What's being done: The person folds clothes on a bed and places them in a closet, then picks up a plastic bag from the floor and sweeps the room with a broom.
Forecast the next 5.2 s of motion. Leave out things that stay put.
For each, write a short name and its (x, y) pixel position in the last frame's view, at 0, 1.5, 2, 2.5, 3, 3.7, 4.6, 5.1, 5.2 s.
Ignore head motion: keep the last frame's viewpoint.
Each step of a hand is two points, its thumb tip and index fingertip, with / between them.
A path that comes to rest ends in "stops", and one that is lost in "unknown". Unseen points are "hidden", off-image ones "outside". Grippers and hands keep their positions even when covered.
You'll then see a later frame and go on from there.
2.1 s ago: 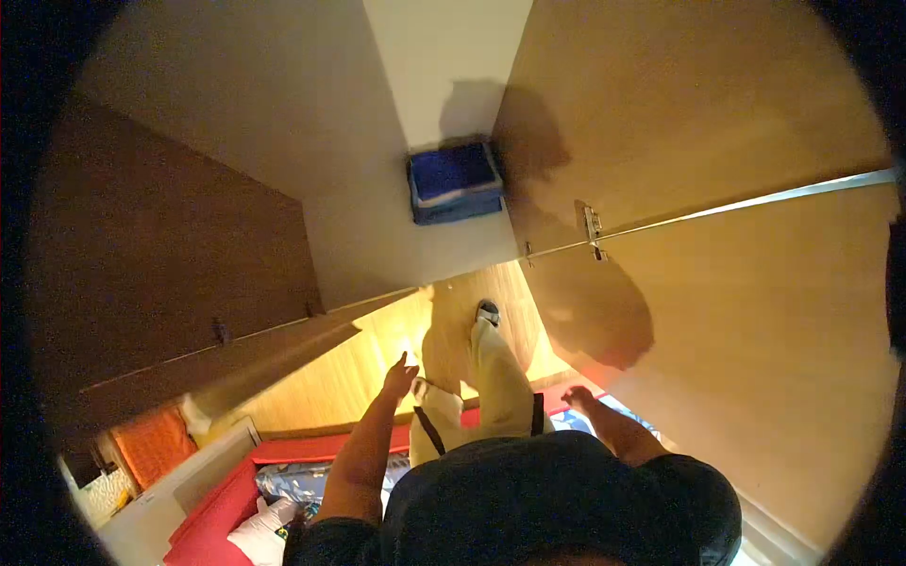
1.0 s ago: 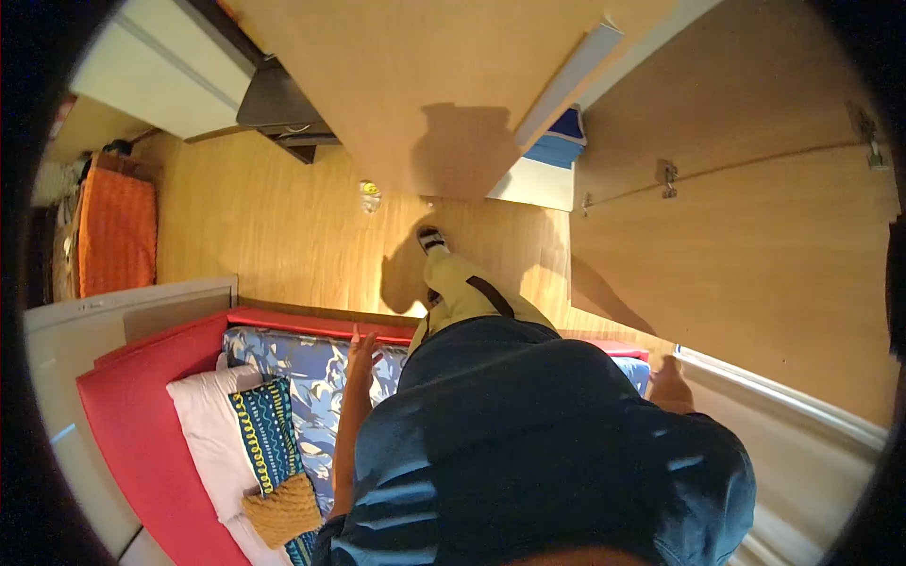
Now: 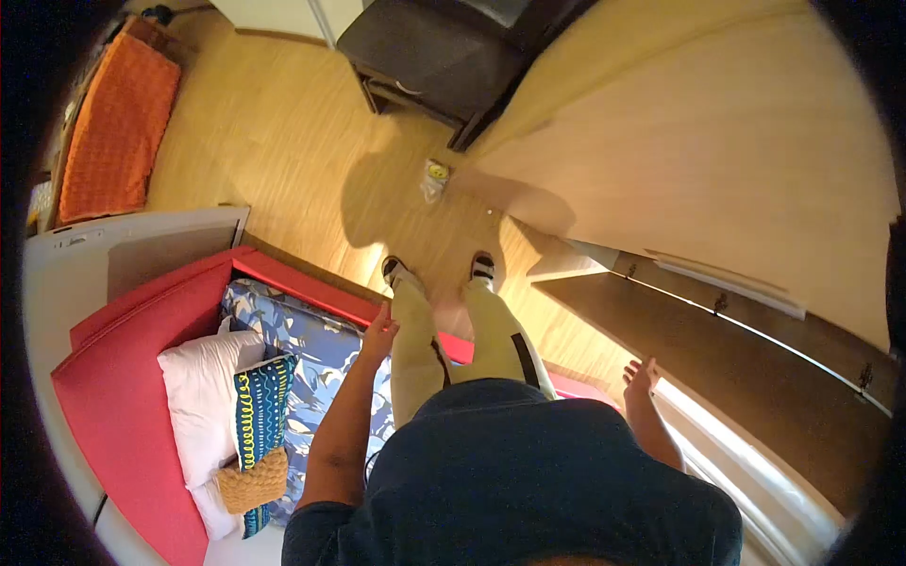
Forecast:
clear plastic bag: (435, 180) (400, 197) (303, 224) (186, 126) (125, 102) (67, 168) (49, 298) (50, 335) (47, 338)
wooden wardrobe door: (722, 365) (526, 220) hidden hidden hidden hidden hidden hidden hidden
left hand: (399, 326)/(387, 307) (406, 214)/(405, 211) (310, 232)/(306, 216) (189, 126)/(195, 115) (122, 120)/(124, 114) (71, 199)/(74, 198) unknown
right hand: (650, 355)/(643, 359) (472, 219)/(471, 218) (319, 234)/(318, 238) (182, 124)/(183, 128) (124, 84)/(125, 86) unknown

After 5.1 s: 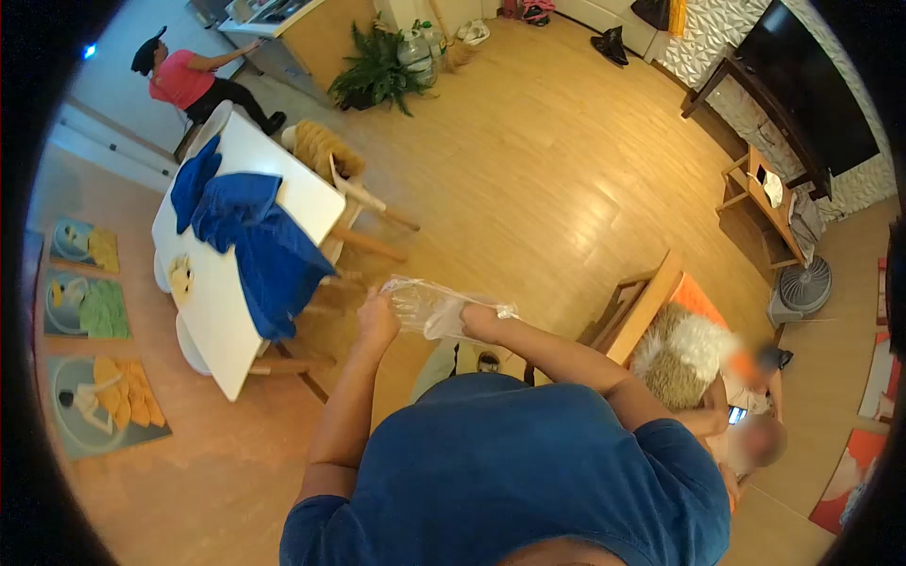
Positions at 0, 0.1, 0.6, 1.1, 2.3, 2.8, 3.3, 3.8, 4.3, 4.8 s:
clear plastic bag: (436, 308) (439, 260) (449, 130) (435, 53) (406, 12) (406, 12) (422, 18) (418, 13) (406, 5) (400, 10)
left hand: (391, 308)/(395, 288) (397, 260)/(402, 240) (429, 105)/(430, 104) (407, 51)/(403, 56) (405, 16)/(398, 22) (423, 9)/(413, 19) (435, 16)/(427, 26) (423, 12)/(419, 22) (413, 4)/(409, 14) (426, 7)/(415, 16)
right hand: (464, 324)/(460, 319) (459, 281)/(459, 278) outside outside outside outside outside outside outside outside

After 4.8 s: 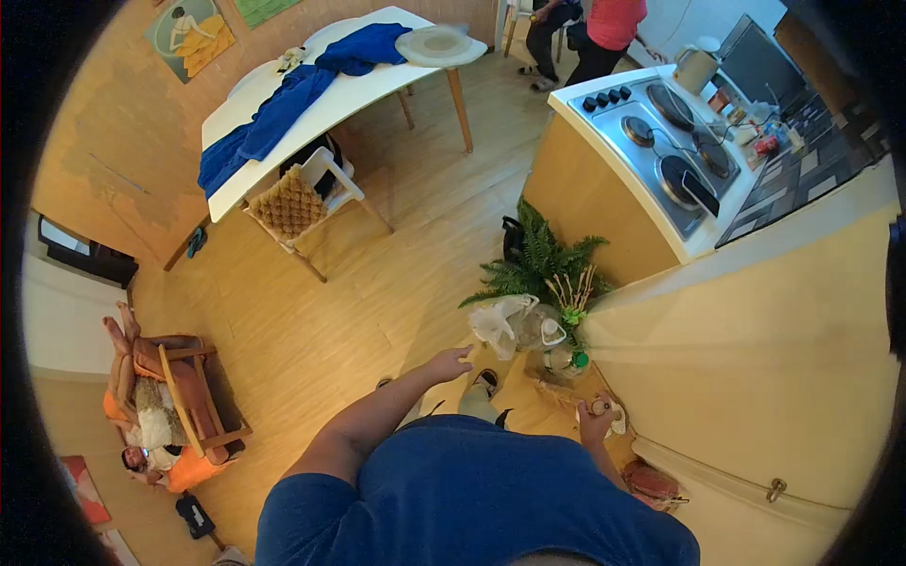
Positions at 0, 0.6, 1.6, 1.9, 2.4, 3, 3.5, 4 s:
straw broom: (572, 398) (423, 362) (249, 312) (240, 291) (222, 251) (162, 281) (147, 281) (137, 248)
left hand: (472, 368)/(471, 344) (315, 378)/(316, 351) (193, 276)/(192, 263) (177, 277)/(173, 263) (138, 262)/(138, 257) (125, 316)/(127, 321) (96, 296)/(96, 297) (71, 287)/(70, 287)
right hand: (584, 401)/(595, 398) (300, 393)/(313, 390) (172, 257)/(175, 271) (169, 258)/(172, 259) (161, 238)/(165, 238) (116, 251)/(119, 251) (100, 263)/(102, 263) (99, 251)/(100, 252)

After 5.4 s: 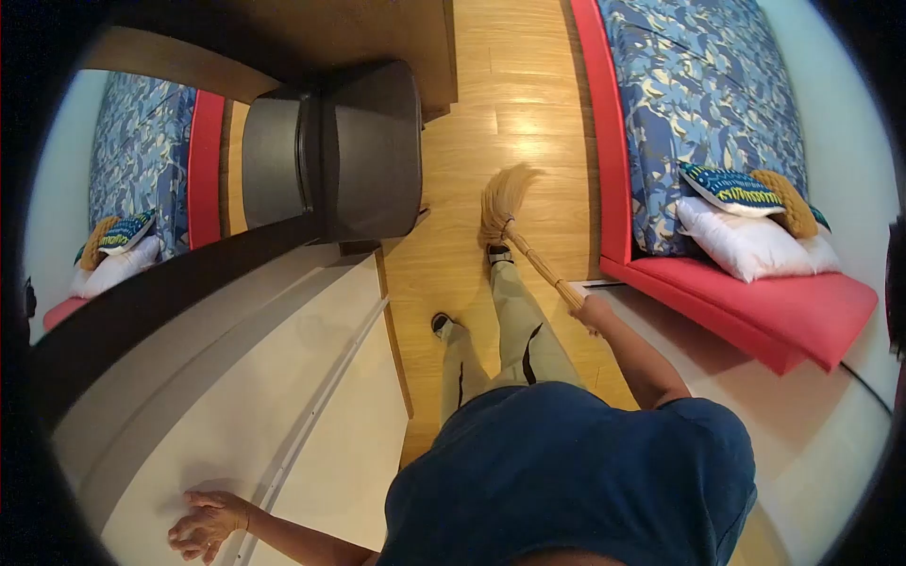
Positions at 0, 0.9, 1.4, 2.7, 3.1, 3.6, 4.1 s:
straw broom: (529, 253) (494, 368) (422, 332) (544, 389) (584, 218) (621, 254) (625, 335)
left hand: (187, 494)/(170, 537) (240, 557)/outside (238, 550)/outside (233, 478)/(198, 478) (529, 50)/outside (776, 67)/(790, 71) (825, 328)/(830, 342)
right hand: (570, 312)/(582, 313) (537, 414)/(552, 412) (455, 352)/(469, 352) (567, 438)/(577, 446) (607, 329)/(602, 333) (579, 328)/(572, 344) (565, 368)/(556, 370)

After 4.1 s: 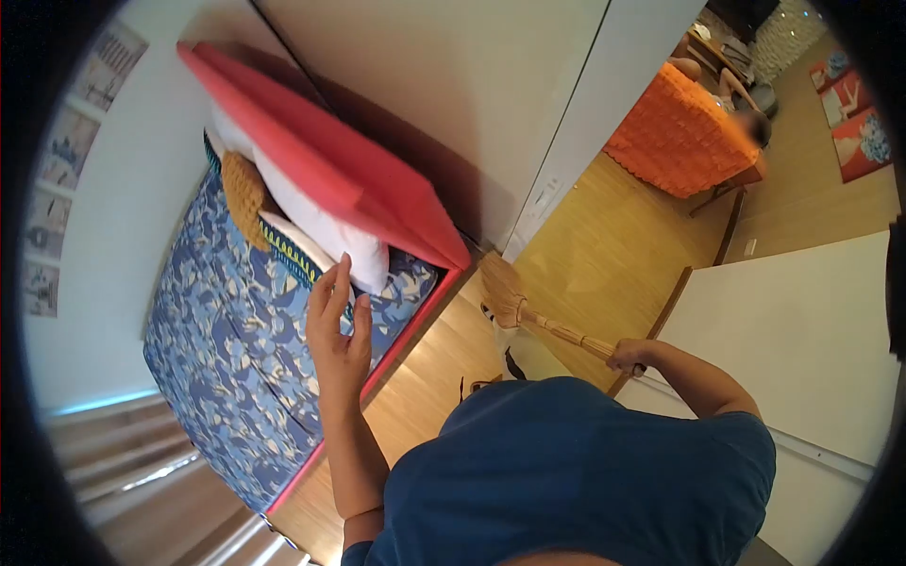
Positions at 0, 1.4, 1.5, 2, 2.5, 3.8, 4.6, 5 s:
straw broom: (546, 324) (461, 229) (456, 224) (524, 286) (518, 290) (601, 296) (609, 346) (627, 283)
left hand: (359, 300)/(347, 262) (347, 205)/(329, 167) (343, 213)/(327, 171) (355, 179)/(348, 147) (352, 181)/(353, 148) (428, 350)/(397, 331) (514, 412)/(493, 399) (497, 436)/(476, 427)
right hand: (611, 371)/(616, 369) (439, 206)/(448, 222) (464, 231)/(474, 250) (556, 330)/(561, 329) (543, 326)/(542, 319) (633, 304)/(633, 301) (649, 353)/(645, 345) (653, 310)/(653, 304)

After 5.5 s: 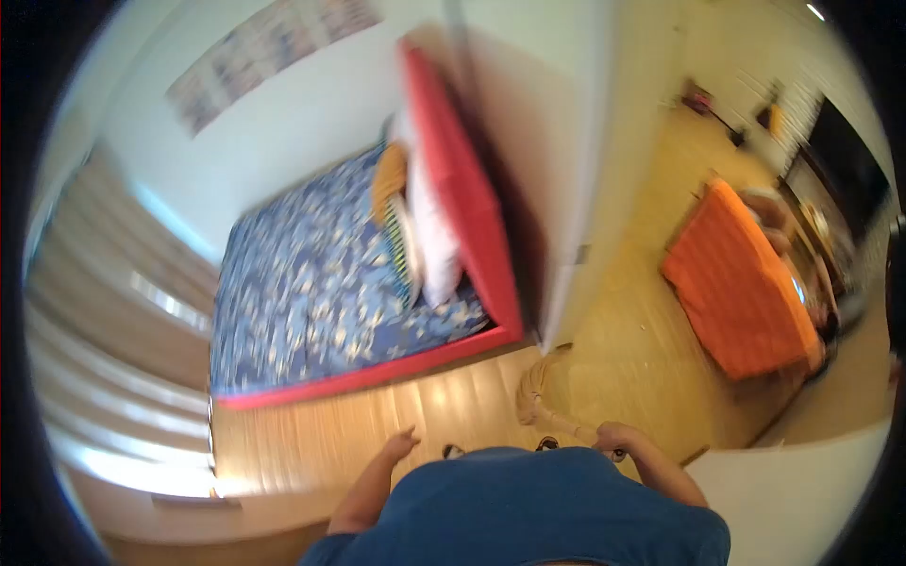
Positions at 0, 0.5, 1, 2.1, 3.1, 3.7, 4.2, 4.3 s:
straw broom: (553, 419) (333, 440) (251, 420) (201, 485) (187, 492) (218, 522) (216, 525) (218, 515)
left hand: (418, 441)/(412, 427) (337, 446)/(336, 439) (258, 441)/(259, 442) (204, 475)/(213, 483) (198, 475)/(208, 482) (211, 462)/(222, 464) stops
right hand: (595, 453)/(604, 446) (388, 436)/(394, 428) (271, 389)/(274, 385) (193, 459)/(195, 460) (174, 467)/(177, 469) (212, 516)/(213, 516) (208, 514)/(211, 514) (211, 506)/(212, 505)

